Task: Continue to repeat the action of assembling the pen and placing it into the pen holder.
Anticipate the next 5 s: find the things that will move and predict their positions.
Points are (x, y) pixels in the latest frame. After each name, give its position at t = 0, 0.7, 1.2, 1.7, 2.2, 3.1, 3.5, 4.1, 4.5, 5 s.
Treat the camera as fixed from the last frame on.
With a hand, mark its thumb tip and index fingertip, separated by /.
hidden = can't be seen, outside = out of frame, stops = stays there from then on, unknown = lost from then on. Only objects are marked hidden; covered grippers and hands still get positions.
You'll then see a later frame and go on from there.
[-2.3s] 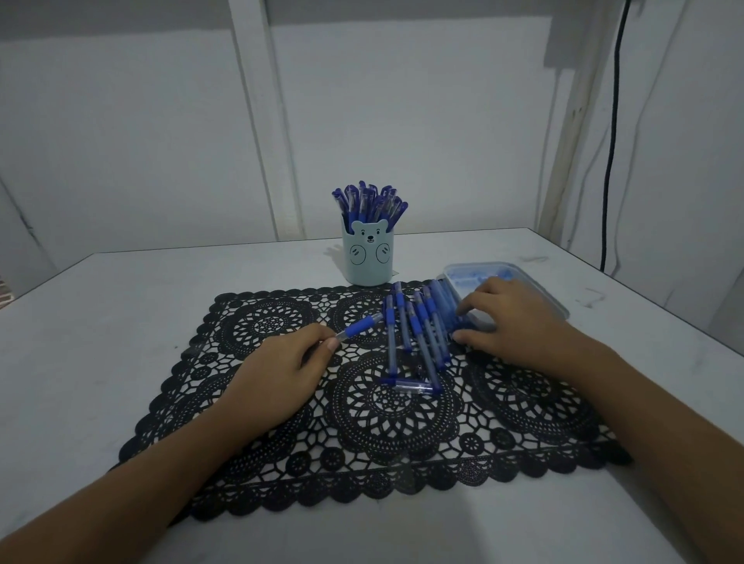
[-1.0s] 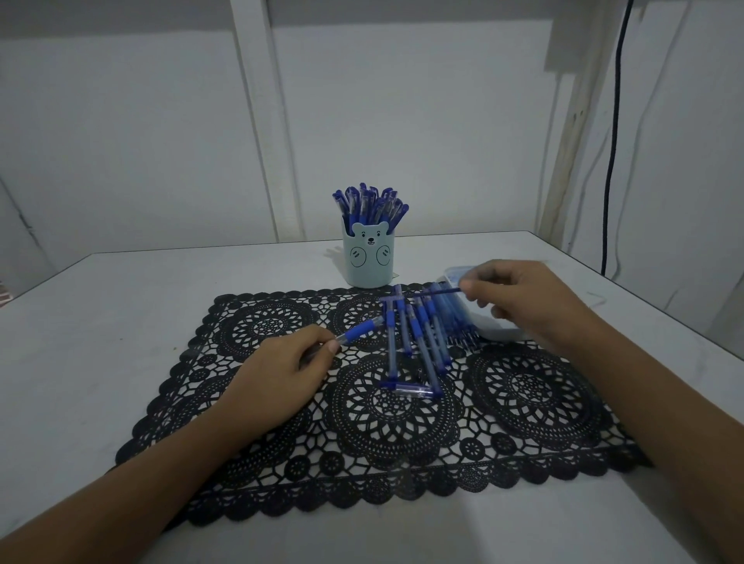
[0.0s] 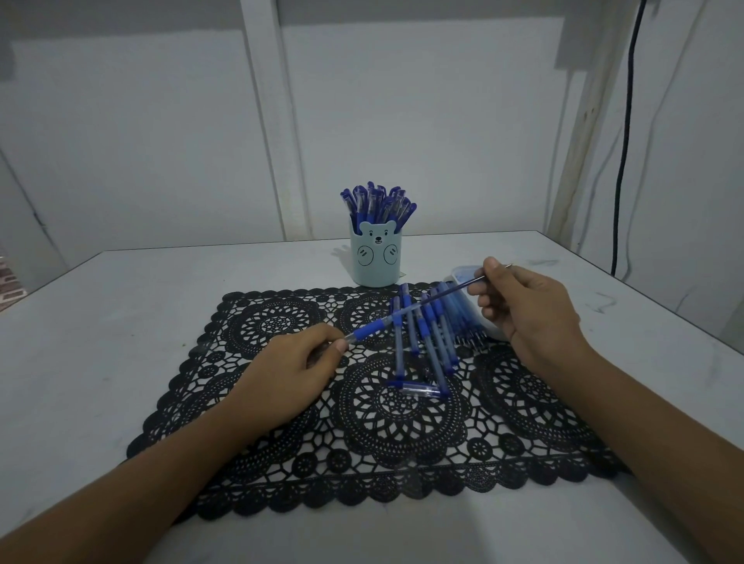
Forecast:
blue-grip pen barrel: (351, 337) (355, 340) (356, 341) (357, 341) (357, 341) (360, 347) (364, 355) (365, 355) (365, 353) (357, 343)
thin blue ink refill: (448, 292) (435, 302) hidden hidden hidden hidden hidden hidden hidden hidden
small silver pen tip: hidden hidden hidden hidden (432, 311) (416, 330) (421, 342) (413, 346) (414, 348) (408, 327)
left hand: (344, 342)/(353, 349) (348, 345)/(360, 351) (348, 348)/(362, 353) (349, 347)/(364, 353) (350, 347)/(364, 354) (357, 354)/(367, 358) (359, 358)/(373, 359) (361, 357)/(373, 357) (360, 357)/(368, 357) (355, 351)/(365, 349)
right hand: (488, 258)/(473, 271) (466, 270)/(453, 284) (412, 348)/(409, 350) (408, 359)/(406, 359) (438, 295)/(429, 312) (406, 330)/(404, 333) (408, 337)/(414, 349) (407, 331)/(419, 354) (408, 337)/(417, 357) (410, 386)/(413, 377)

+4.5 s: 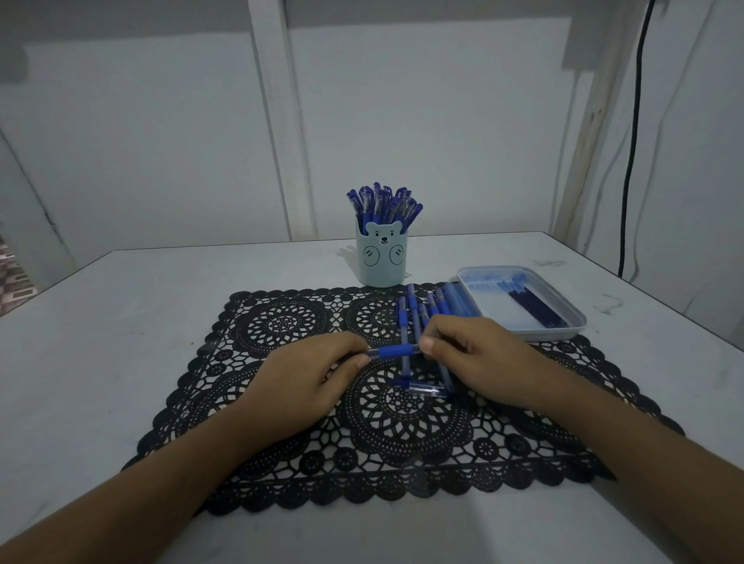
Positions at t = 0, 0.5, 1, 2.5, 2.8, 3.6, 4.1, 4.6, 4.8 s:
blue-grip pen barrel: (372, 352) (364, 342) (363, 340) (347, 319) (346, 173) (370, 215) (365, 212) hidden hidden
blue-grip pen barrel: (405, 335) (405, 335) (405, 335) (405, 335) (405, 335) (405, 335) (405, 335) (388, 327) (358, 322)
clear and blue pen cap: (423, 387) (422, 385) (443, 312) (387, 302) (336, 124) (367, 194) hidden hidden hidden
small silver pen tip: (421, 348) (414, 327) (414, 322) hidden hidden hidden hidden hidden hidden
left hand: (367, 356)/(374, 357) (362, 350)/(372, 349) (360, 348)/(370, 347) (363, 321)/(357, 316) (347, 154)/(345, 156) (362, 196)/(361, 189) (388, 306)/(389, 312) (387, 330)/(373, 326) (347, 322)/(344, 324)
right hand: (414, 337)/(423, 357) (416, 386)/(420, 377) (439, 307)/(428, 314) (421, 324)/(407, 296) (415, 337)/(401, 312) (417, 337)/(399, 311) (419, 334)/(404, 320) (427, 330)/(413, 321) (429, 323)/(417, 298)

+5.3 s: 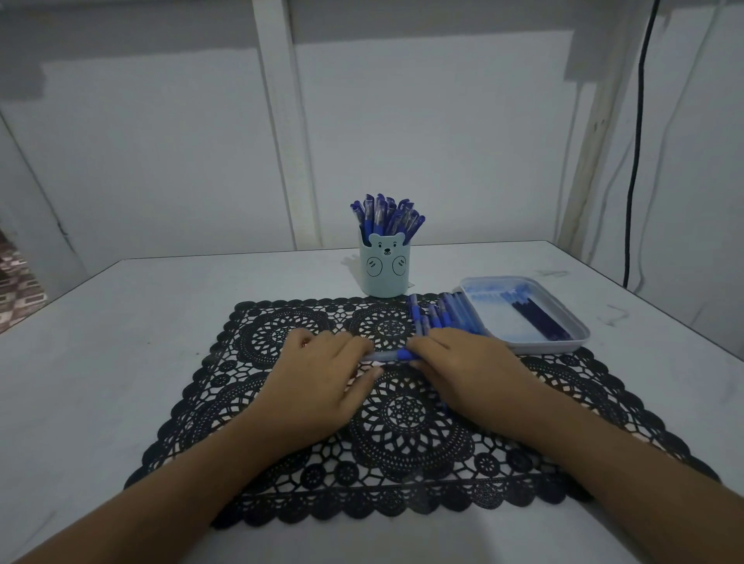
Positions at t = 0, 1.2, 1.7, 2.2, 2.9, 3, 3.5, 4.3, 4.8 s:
blue-grip pen barrel: (378, 356) (364, 354) (373, 372) (371, 366) (371, 373) (369, 370) (369, 369) (363, 360) (363, 365)
clear and blue pen cap: (421, 354) (412, 385) stops
small silver pen tip: hidden (413, 338) hidden hidden (423, 365) (423, 364) (421, 361) (432, 337) (434, 352)
left hand: (378, 367)/(371, 360) (373, 358)/(376, 357) (383, 371)/(390, 391) (376, 369)/(384, 373) (378, 374)/(389, 369) (376, 373)/(387, 367) (377, 373)/(385, 367) (368, 361)/(377, 362) (370, 367)/(379, 362)
right hand: (413, 358)/(412, 362) (422, 321)/(416, 345) (407, 355)/(415, 368) (415, 345)/(432, 375) (415, 342)/(429, 373) (412, 355)/(418, 363) (410, 348)/(412, 354) (425, 338)/(415, 332) (427, 352)/(426, 351)

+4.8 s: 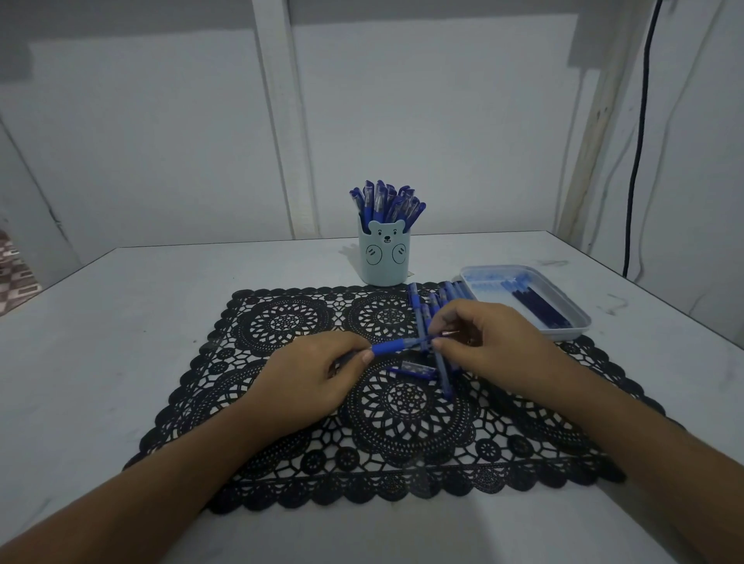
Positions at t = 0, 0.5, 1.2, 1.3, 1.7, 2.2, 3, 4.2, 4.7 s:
blue-grip pen barrel: (364, 351) (366, 355) (366, 351) (357, 370) (341, 366) (330, 359) (335, 363) (339, 353) (340, 351)
thin blue ink refill: hidden hidden hidden hidden hidden hidden hidden (532, 302) (515, 310)
small silver pen tip: (436, 338) (438, 340) (442, 341) (427, 350) (407, 345) hidden hidden hidden hidden
left hand: (371, 354)/(379, 349) (372, 357)/(381, 352) (383, 360)/(397, 331) (407, 375)/(408, 352) (392, 355)/(397, 344) (372, 346)/(375, 348) (386, 356)/(381, 352) (371, 345)/(378, 335) (371, 345)/(377, 335)
right hand: (429, 339)/(427, 337) (433, 339)/(418, 349) (419, 344)/(414, 340) (404, 355)/(403, 355) (405, 342)/(398, 342) (411, 375)/(402, 370) (416, 334)/(411, 336) (537, 302)/(540, 310) (525, 316)/(530, 315)

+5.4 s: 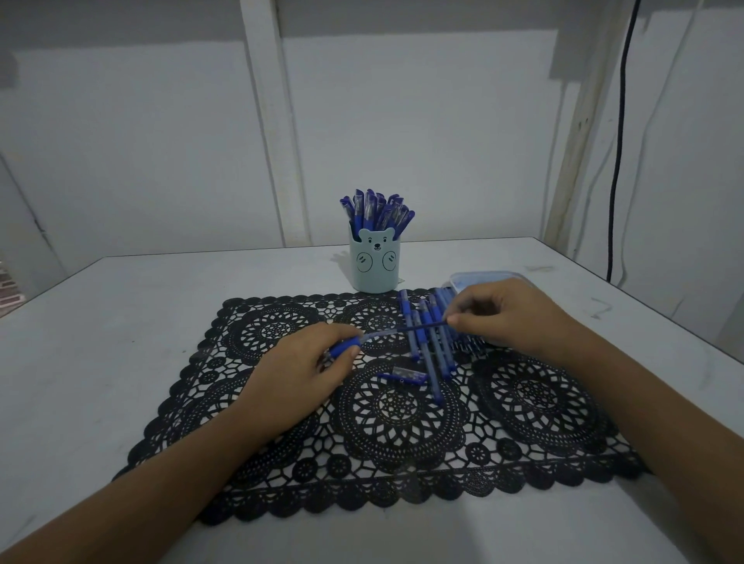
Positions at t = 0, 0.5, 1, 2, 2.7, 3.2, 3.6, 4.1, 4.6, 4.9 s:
blue-grip pen barrel: (323, 358) (322, 356) (323, 359) (330, 365) (329, 364) (337, 373) (340, 373) stops
thin blue ink refill: (424, 327) (421, 326) (421, 331) (388, 346) (387, 345) hidden hidden hidden hidden hidden
small silver pen tip: hidden hidden hidden hidden (406, 340) (393, 355) (398, 357) (391, 357) (397, 360) (399, 360)
left hand: (358, 348)/(366, 332) (354, 345)/(369, 331) (360, 349)/(369, 332) (367, 359)/(378, 344) (365, 358)/(377, 341) (374, 368)/(383, 355) stops
right hand: (444, 318)/(444, 324) (443, 317)/(441, 322) (443, 324)/(440, 329) (413, 338)/(389, 330) (405, 338)/(402, 333) (390, 360)/(381, 353) (386, 364)/(388, 366) (388, 353)/(391, 367) (384, 363)/(387, 364) (384, 367)/(388, 366)

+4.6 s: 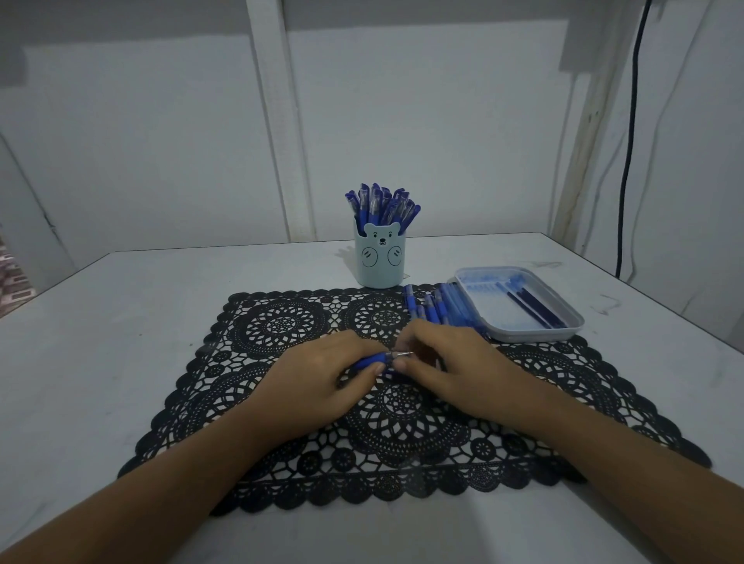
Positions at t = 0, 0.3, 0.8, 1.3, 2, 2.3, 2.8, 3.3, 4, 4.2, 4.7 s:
blue-grip pen barrel: (348, 369) (350, 369) (350, 364) (344, 359) (344, 364) (347, 365) (344, 337) (353, 161) (362, 197) (367, 222) (364, 219)
clear and blue pen cap: hidden hidden hidden (418, 345) (403, 343) (402, 349) (390, 309) (344, 109) (360, 149) (366, 189) hidden
small silver pen tip: (402, 355) (404, 355) (406, 350) (396, 340) hidden hidden hidden hidden hidden hidden hidden
left hand: (382, 364)/(391, 351) (382, 364)/(391, 352) (384, 360)/(388, 349) (379, 353)/(383, 342) (382, 357)/(387, 354) (377, 352)/(382, 362) (370, 328)/(379, 311) (353, 143)/(354, 138) (359, 172)/(353, 140) (364, 190)/(369, 176) (394, 279)/(399, 278)
right hand: (389, 358)/(392, 359) (389, 362)/(393, 361) (393, 360)/(393, 351) (409, 349)/(411, 348) (395, 348)/(383, 341) (395, 352)/(376, 339) (419, 323)/(408, 295) (414, 331)/(399, 307) (413, 331)/(396, 308) (414, 331)/(398, 306) (431, 319)/(423, 321)

